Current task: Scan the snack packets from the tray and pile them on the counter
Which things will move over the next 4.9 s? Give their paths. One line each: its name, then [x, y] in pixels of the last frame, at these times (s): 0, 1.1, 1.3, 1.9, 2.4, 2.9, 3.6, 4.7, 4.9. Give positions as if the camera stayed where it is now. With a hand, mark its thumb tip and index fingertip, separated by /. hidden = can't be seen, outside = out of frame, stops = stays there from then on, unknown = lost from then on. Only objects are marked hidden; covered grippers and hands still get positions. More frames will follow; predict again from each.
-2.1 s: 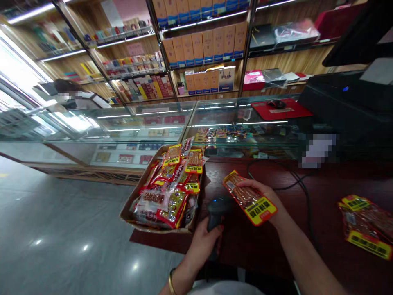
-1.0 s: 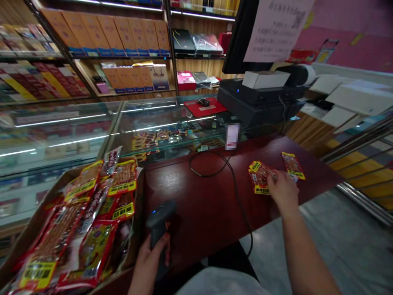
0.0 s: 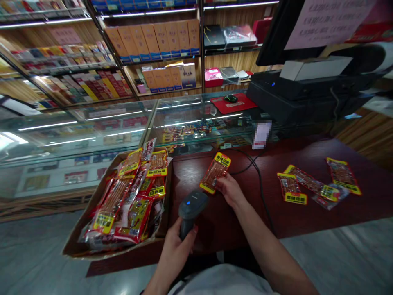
dark gray barcode scanner: [191, 210] [197, 201] [196, 202] [185, 214] [182, 223] [180, 210] [188, 211] [190, 216] [190, 216]
wide red-yellow snack packet: [216, 173] [222, 171] [224, 171] [172, 176] [141, 201] [158, 205] stops
short red-yellow snack packet: [292, 188] [292, 188] [292, 188] [292, 188] [292, 188] [292, 188] [274, 180] [217, 186] [217, 187]
left hand: [199, 227]/[194, 228] [206, 219]/[201, 218] [204, 219]/[199, 217] [191, 225]/[192, 220] [189, 228]/[190, 229] [191, 222]/[190, 220] [196, 223]/[194, 218] [196, 237]/[191, 239] [196, 237]/[191, 239]
right hand: [217, 178]/[219, 173] [222, 172]/[217, 169] [221, 173]/[218, 172] [174, 178]/[177, 164] [137, 195]/[149, 165] [200, 177]/[201, 165] [274, 179]/[273, 174] [217, 180]/[215, 179] [217, 179]/[216, 178]

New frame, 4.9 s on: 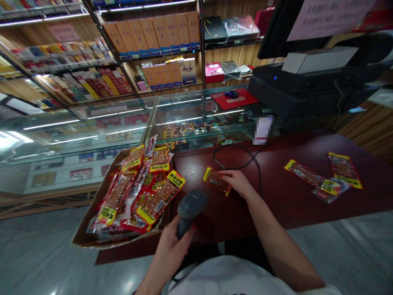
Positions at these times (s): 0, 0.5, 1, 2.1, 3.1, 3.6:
dark gray barcode scanner: [191, 208] [186, 214] [179, 217] [199, 204] [190, 209] [189, 211]
short red-yellow snack packet: [217, 181] [172, 164] [148, 154] [158, 156] stops
narrow red-yellow snack packet: [312, 177] [312, 177] [312, 177] hidden [220, 187] [218, 183]
left hand: [196, 228]/[191, 230] [188, 234]/[189, 230] [181, 237]/[181, 233] [207, 222]/[201, 225] [195, 229]/[192, 229] [194, 229]/[192, 229]
right hand: [217, 174]/[216, 173] [183, 159]/[180, 151] [150, 150]/[153, 147] unknown

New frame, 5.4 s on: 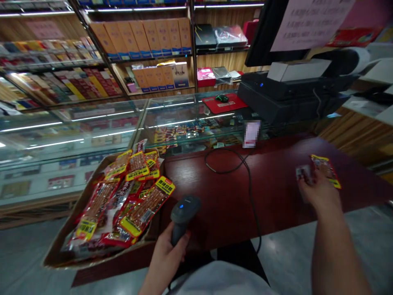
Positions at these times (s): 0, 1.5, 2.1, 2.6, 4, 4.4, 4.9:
dark gray barcode scanner: [184, 215] [177, 223] [176, 225] [165, 230] [185, 216] [180, 215] [177, 219]
small clear snack packet: [305, 179] hidden [174, 183] [119, 160] hidden hidden hidden
red snack packet with yellow ends: [326, 170] [326, 170] hidden hidden [300, 168] [223, 187] [211, 192]
left hand: [192, 232]/[187, 234] [179, 245]/[178, 247] [178, 248]/[180, 243] [165, 255]/[167, 247] [194, 233]/[187, 237] [186, 235]/[182, 235] [180, 240]/[177, 244]

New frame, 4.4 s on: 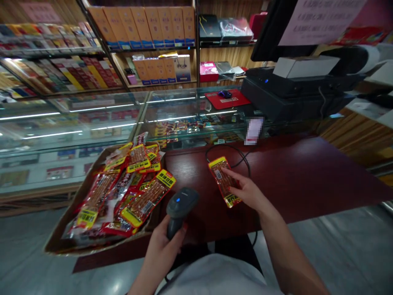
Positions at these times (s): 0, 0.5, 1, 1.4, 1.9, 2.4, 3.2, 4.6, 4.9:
dark gray barcode scanner: [181, 207] [178, 211] [181, 212] [184, 213] [182, 212] [171, 223] [163, 242] hidden [254, 191]
red snack packet with yellow ends: [225, 181] [212, 186] [211, 185] [211, 184] [208, 181] [117, 191] [66, 224] [73, 221] [73, 221]
left hand: [186, 226]/[182, 227] [180, 231]/[178, 235] [183, 235]/[181, 236] [184, 234]/[183, 236] [182, 234]/[184, 231] [170, 248]/[174, 239] [167, 263]/[170, 253] [151, 200]/[142, 186] [151, 199]/[144, 186]
right hand: [228, 189]/[221, 168] [220, 193]/[206, 174] [221, 192]/[204, 174] [219, 191]/[203, 175] [214, 186]/[201, 168] [117, 190]/[106, 178] [62, 215]/[67, 199] unknown

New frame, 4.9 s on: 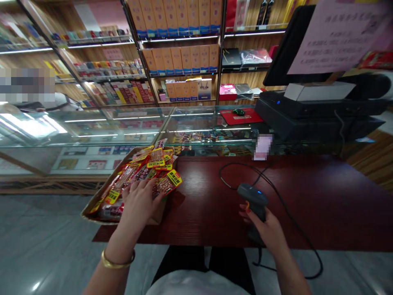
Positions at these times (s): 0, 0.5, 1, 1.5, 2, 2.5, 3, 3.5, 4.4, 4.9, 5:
dark gray barcode scanner: [254, 203] [253, 202] [246, 201] [255, 207] [235, 206] [235, 210] [236, 209] [231, 204] [250, 206] [239, 200] [239, 200]
wide red-yellow snack packet: [165, 184] [159, 178] [207, 182] [204, 175] [205, 172] [202, 171] [202, 171] [202, 170] [283, 180] stops
left hand: [161, 191]/[157, 179] [162, 186]/[158, 183] [208, 191]/[207, 178] [201, 184]/[199, 176] [199, 172]/[199, 170] [193, 170]/[196, 166] [192, 170]/[195, 166] [191, 169]/[194, 167] [217, 179]/[218, 175] [154, 168]/[161, 162] [153, 167]/[158, 163]
right hand: [247, 208]/[247, 204] [247, 208]/[245, 205] [242, 208]/[241, 208] [249, 212]/[247, 207] [229, 216]/[230, 214] [229, 219]/[229, 223] [231, 220]/[231, 226] [227, 213]/[227, 219] [243, 216]/[241, 222] [231, 210]/[231, 215] [232, 210]/[231, 216]

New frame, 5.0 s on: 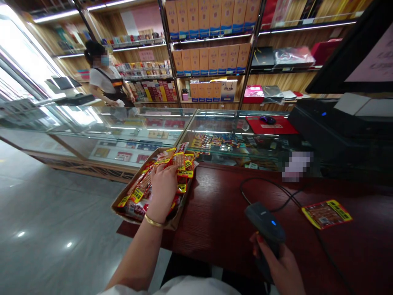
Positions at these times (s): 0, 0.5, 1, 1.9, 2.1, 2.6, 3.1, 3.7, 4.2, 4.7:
dark gray barcode scanner: [266, 227] [273, 236] [265, 244] [263, 242] [264, 242] [267, 242] [271, 245] [271, 245] [269, 244] [264, 243]
narrow red-yellow snack packet: [177, 161] [212, 203] [214, 215] [217, 206] [217, 207] [217, 207] [219, 209] [215, 217] [225, 212] [221, 197]
left hand: [176, 172]/[181, 169] [194, 194]/[199, 190] [206, 222]/[201, 199] [211, 209]/[214, 204] [210, 210]/[214, 204] [211, 211]/[215, 206] [218, 220]/[217, 206] [216, 209]/[213, 189] [219, 203]/[216, 201] [215, 195]/[212, 195]
right hand: [258, 238]/[254, 241] [264, 245]/[261, 249] [260, 258]/[260, 261] [258, 255]/[258, 261] [260, 256]/[259, 262] [264, 257]/[265, 268] [269, 260]/[267, 266] [266, 260]/[265, 265] [266, 259]/[265, 263] [259, 257]/[261, 263]

